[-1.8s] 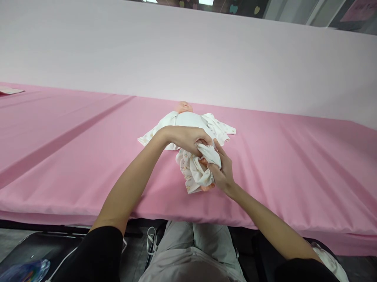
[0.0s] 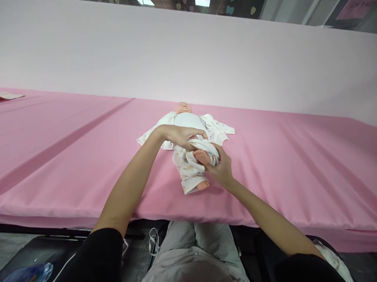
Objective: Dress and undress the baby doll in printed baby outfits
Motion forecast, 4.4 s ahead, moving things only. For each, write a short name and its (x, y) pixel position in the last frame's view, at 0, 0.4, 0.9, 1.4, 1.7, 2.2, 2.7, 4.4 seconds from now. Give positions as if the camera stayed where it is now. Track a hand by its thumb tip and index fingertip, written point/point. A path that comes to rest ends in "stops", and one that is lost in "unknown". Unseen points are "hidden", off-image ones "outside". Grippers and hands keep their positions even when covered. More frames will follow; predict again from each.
white printed baby pants: (191, 164) (192, 164) (196, 160) (199, 161) (199, 161) (200, 163) (201, 163) (196, 150)
left hand: (192, 152)/(205, 147) (200, 148)/(201, 146) (201, 139)/(202, 143) (196, 149)/(198, 142) (200, 146)/(200, 143) (202, 150)/(206, 149) (184, 152)/(182, 149) (186, 122)/(186, 129)
right hand: (202, 160)/(207, 147) (203, 160)/(209, 151) (221, 153)/(213, 149) (220, 157)/(218, 155) (221, 152)/(215, 148) (213, 151)/(213, 149) (211, 149)/(220, 156) (209, 123)/(207, 126)

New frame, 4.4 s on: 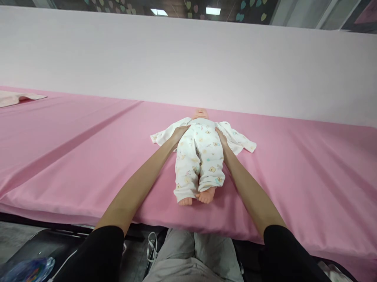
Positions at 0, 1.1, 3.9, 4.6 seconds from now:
left hand: (191, 126)/(191, 133) (191, 127)/(186, 131) (185, 126)/(180, 131) (187, 126)/(185, 131)
right hand: (214, 128)/(213, 131) (216, 131)/(220, 135) stops

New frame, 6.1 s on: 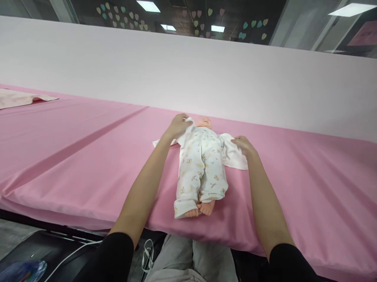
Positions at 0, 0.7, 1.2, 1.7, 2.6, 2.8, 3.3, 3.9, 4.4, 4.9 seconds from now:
white printed baby shirt: (204, 137) (200, 138) (204, 141) (203, 144) stops
left hand: (193, 124)/(192, 122) (205, 161)/(217, 160) (201, 133)/(203, 135) (199, 125)/(201, 122) (203, 129)/(205, 128) (204, 127)/(204, 128) (201, 130)/(202, 127) (201, 130)/(201, 127) (202, 130)/(204, 129) (202, 130)/(205, 129)
right hand: (231, 143)/(234, 141) (204, 122)/(205, 119) (212, 120)/(211, 121) (205, 128)/(205, 131) (208, 131)/(206, 129) (206, 131)/(205, 130) (205, 131)/(205, 130) (207, 132)/(204, 131) (207, 131)/(206, 131) (209, 131)/(207, 131)

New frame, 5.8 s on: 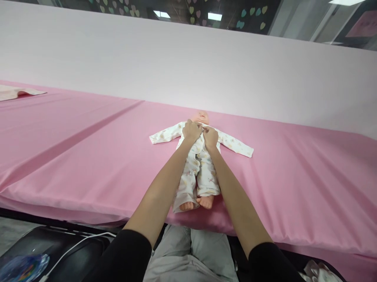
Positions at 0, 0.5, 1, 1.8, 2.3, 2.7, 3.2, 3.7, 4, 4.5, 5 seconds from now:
left hand: (200, 126)/(201, 126) (198, 126)/(201, 129) (201, 128)/(202, 129) (200, 128)/(202, 128) (201, 129)/(202, 128) (201, 129)/(202, 128) (199, 128)/(200, 126) (201, 128)/(201, 126) (201, 128)/(201, 125) (198, 133)/(202, 127) (200, 138)/(206, 137)
right hand: (206, 130)/(202, 128) (205, 128)/(203, 130) (205, 126)/(203, 129) (205, 128)/(203, 125) (208, 127)/(205, 124) (207, 129)/(205, 125) (204, 129)/(203, 125) (202, 130)/(206, 126) (204, 128)/(209, 125) (198, 135)/(206, 135) (212, 137)/(208, 136)

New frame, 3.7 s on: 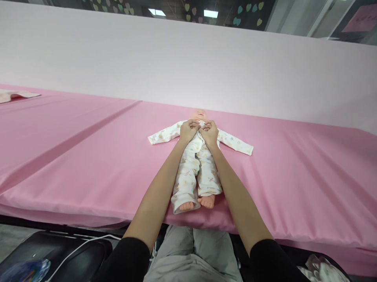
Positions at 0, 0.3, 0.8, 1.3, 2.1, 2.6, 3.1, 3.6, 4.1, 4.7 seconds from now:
left hand: (199, 127)/(200, 125) (200, 127)/(200, 123) (197, 132)/(201, 126) (199, 137)/(205, 136) (200, 135)/(202, 134) (200, 134)/(202, 131) (200, 133)/(202, 128) (200, 135)/(203, 129) (201, 135)/(200, 129) (200, 135)/(198, 130)
right hand: (201, 129)/(205, 125) (203, 127)/(208, 124) (197, 134)/(206, 134) (212, 135)/(208, 135) (208, 137)/(206, 137) (210, 135)/(209, 137) unknown

